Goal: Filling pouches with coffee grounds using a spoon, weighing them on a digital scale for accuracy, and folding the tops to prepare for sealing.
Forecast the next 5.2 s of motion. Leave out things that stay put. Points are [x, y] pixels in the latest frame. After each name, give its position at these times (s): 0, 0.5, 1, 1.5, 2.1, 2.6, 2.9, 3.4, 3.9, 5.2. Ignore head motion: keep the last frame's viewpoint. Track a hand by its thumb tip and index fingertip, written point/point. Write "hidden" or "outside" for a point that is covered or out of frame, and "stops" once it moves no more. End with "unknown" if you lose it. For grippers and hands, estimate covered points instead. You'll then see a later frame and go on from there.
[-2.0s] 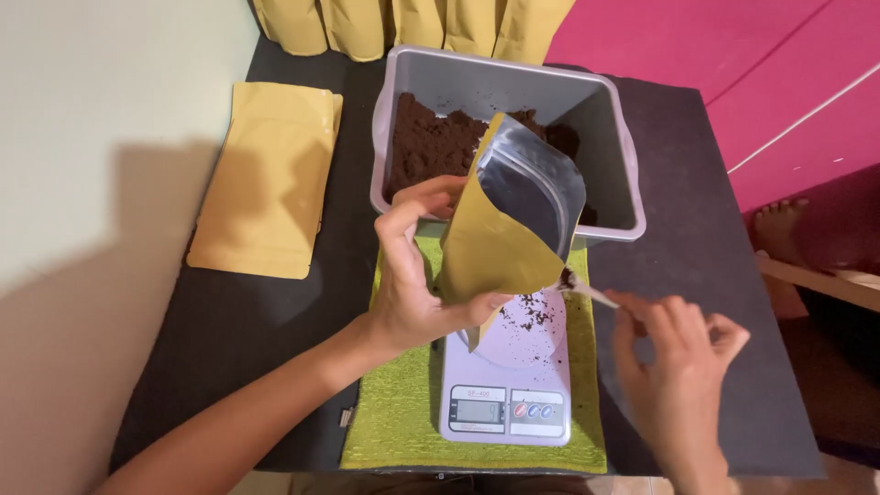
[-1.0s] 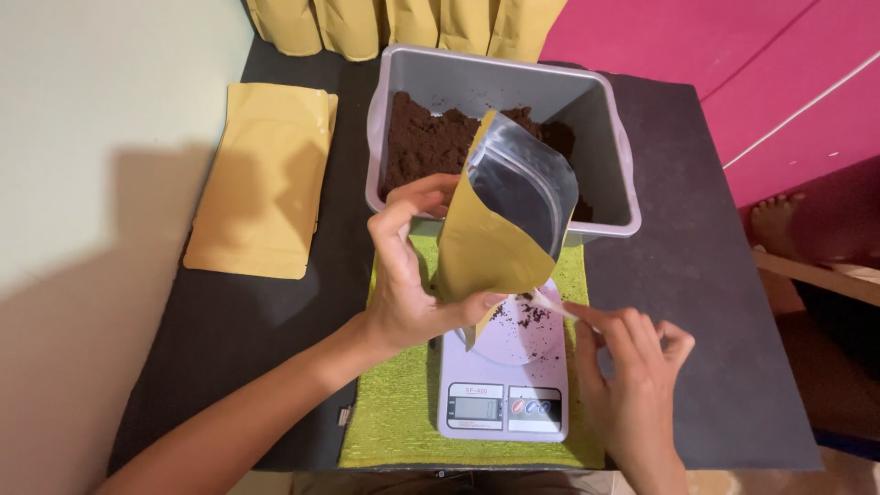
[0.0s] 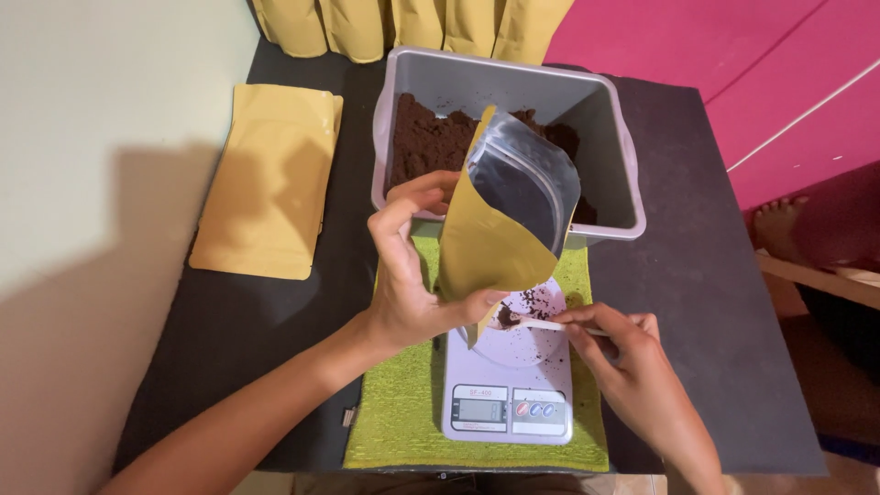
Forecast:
open yellow foil-lined pouch: [505, 220] [503, 226] [508, 238] [472, 219] [383, 247] [409, 238] stops
white plastic spoon: [533, 323] [691, 267] [610, 209] [627, 265] [565, 302] [559, 303] [552, 304] [536, 313] [549, 286] [543, 310]
left hand: [502, 292]/[432, 202] [506, 297]/[439, 204] [510, 314]/[443, 208] [465, 290]/[410, 185] [390, 301]/[341, 226] [449, 409]/[445, 367] [514, 364]/[468, 295] [517, 352]/[489, 288] [493, 355]/[465, 298] [499, 372]/[473, 299]
right hand: [575, 335]/[553, 325] [777, 289]/[746, 267] [761, 244]/[718, 220] [694, 304]/[681, 285] [615, 332]/[603, 315] [608, 330]/[592, 318] [602, 337]/[578, 320] [577, 344]/[559, 324] [595, 317]/[577, 296] [594, 340]/[572, 318]

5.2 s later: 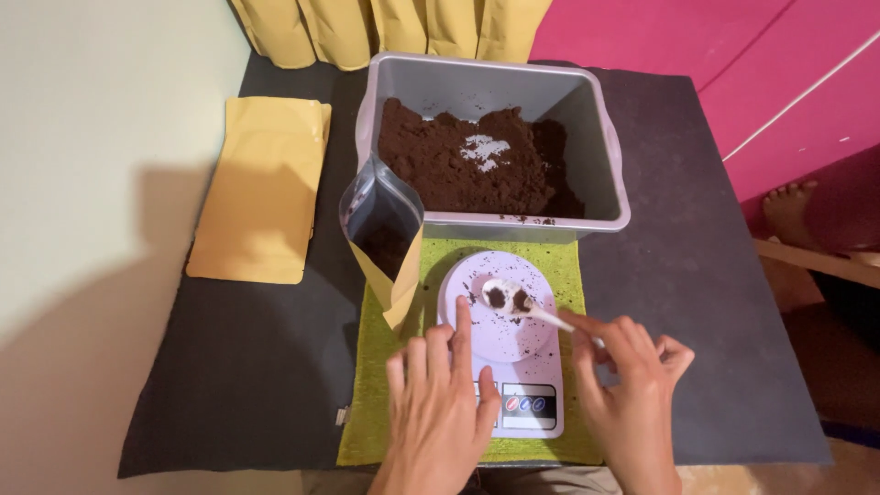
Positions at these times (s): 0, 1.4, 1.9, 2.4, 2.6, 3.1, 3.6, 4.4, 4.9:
open yellow foil-lined pouch: [385, 239] [385, 239] [385, 239] [385, 239] [385, 239] [385, 239] [394, 259] [506, 233] [559, 240]
white plastic spoon: [531, 309] [525, 342] [564, 299] [542, 314] [578, 288] [494, 177] [419, 228] [677, 141] [663, 121]
left hand: [490, 373]/[460, 301] [516, 390]/[491, 321] [492, 374]/[464, 309] [498, 365]/[485, 336] [484, 371]/[447, 390] [435, 351]/[309, 250] [423, 314]/[355, 207] [522, 319]/[469, 186] [570, 346]/[512, 177]
right hand: [582, 338]/[560, 317] [578, 372]/[556, 351] [617, 337]/[594, 315] [593, 341]/[575, 318] [641, 313]/[618, 298] [574, 184]/[551, 160] [509, 187]/[399, 131] [829, 160]/[765, 136] unknown

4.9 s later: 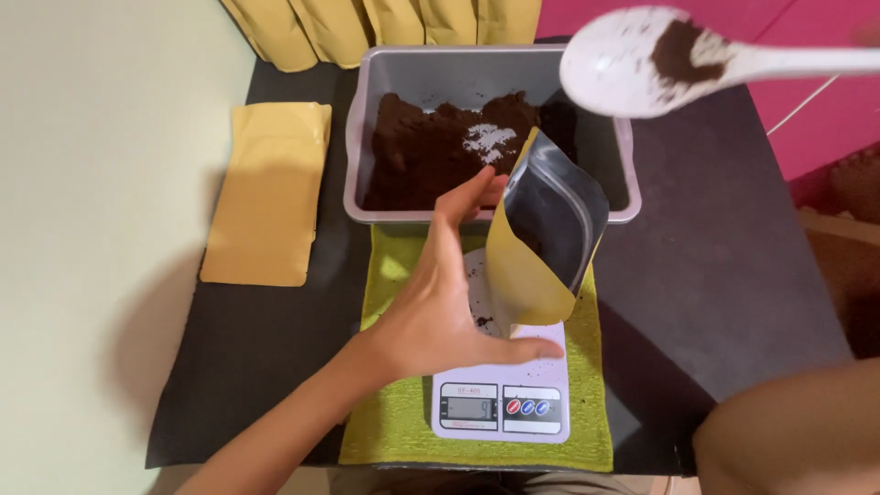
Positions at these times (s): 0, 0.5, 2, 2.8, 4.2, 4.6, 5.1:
open yellow foil-lined pouch: [542, 237] [544, 249] [544, 249] [544, 249] [518, 249] stops
white plastic spoon: [667, 95] [672, 82] [568, 104] [627, 88] [677, 168] [624, 193] [634, 189]
left hand: [552, 351]/[487, 170] [365, 170]/[360, 184] [343, 197]/[361, 180] [517, 364]/[456, 212] [543, 332]/[445, 170] [545, 332]/[450, 169] [540, 337]/[455, 168]

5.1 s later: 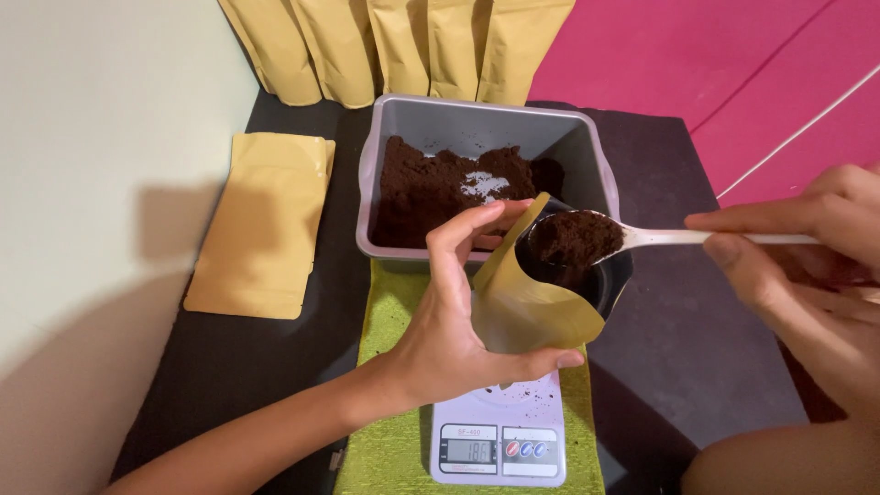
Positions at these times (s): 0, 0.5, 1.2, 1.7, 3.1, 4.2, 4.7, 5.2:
white plastic spoon: [639, 237] [650, 238] [652, 235] [661, 232] [654, 228] [660, 221] [642, 185] [629, 160]
left hand: [571, 365]/[499, 208] [575, 366]/[503, 209] [573, 364]/[505, 210] [575, 390]/[502, 209] [571, 379]/[493, 207] [569, 379]/[494, 208] [511, 336]/[484, 206] [332, 186]/[348, 138]
right hand: [721, 239]/[702, 211] [733, 239]/[706, 226] [740, 230]/[714, 219] [760, 225]/[731, 218] [748, 227]/[722, 215] [756, 223]/[732, 217] unknown

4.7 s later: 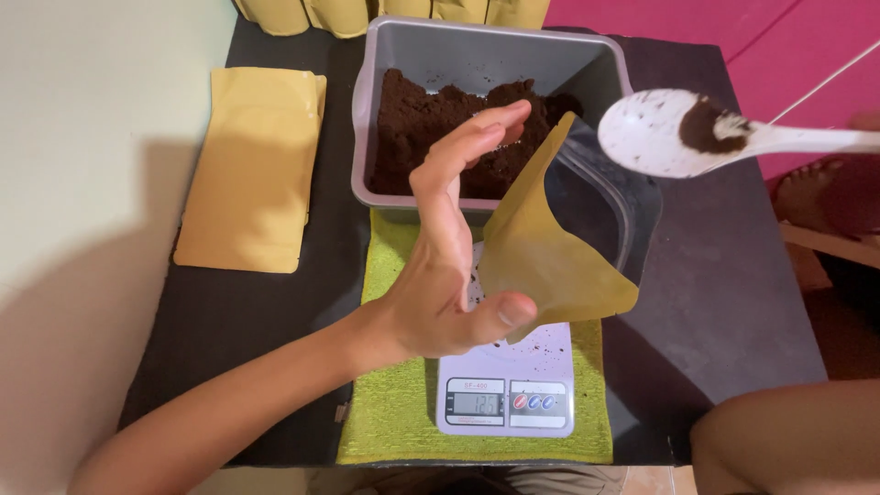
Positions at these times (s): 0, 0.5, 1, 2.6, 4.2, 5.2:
white plastic spoon: [675, 120] [660, 92] [520, 165] [705, 161] [709, 66] [473, 142]
left hand: [529, 299]/[498, 140] [307, 115]/[325, 53] [308, 138]/[302, 98] [358, 171]/[342, 130] [347, 163]/[342, 152] [359, 185]/[339, 138]

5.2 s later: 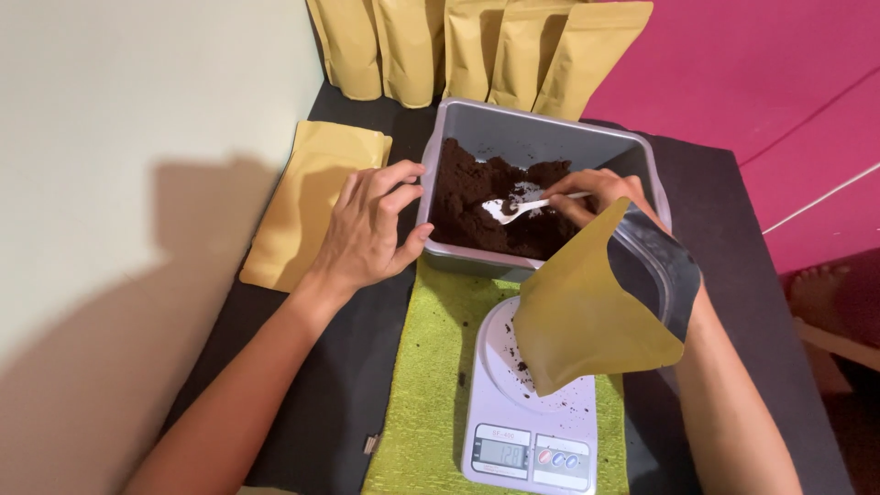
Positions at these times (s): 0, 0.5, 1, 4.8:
white plastic spoon: [523, 208] [678, 158] [752, 226] hidden
right hand: [548, 200]/[548, 197] [737, 164]/[749, 144] [846, 240]/[846, 200] unknown

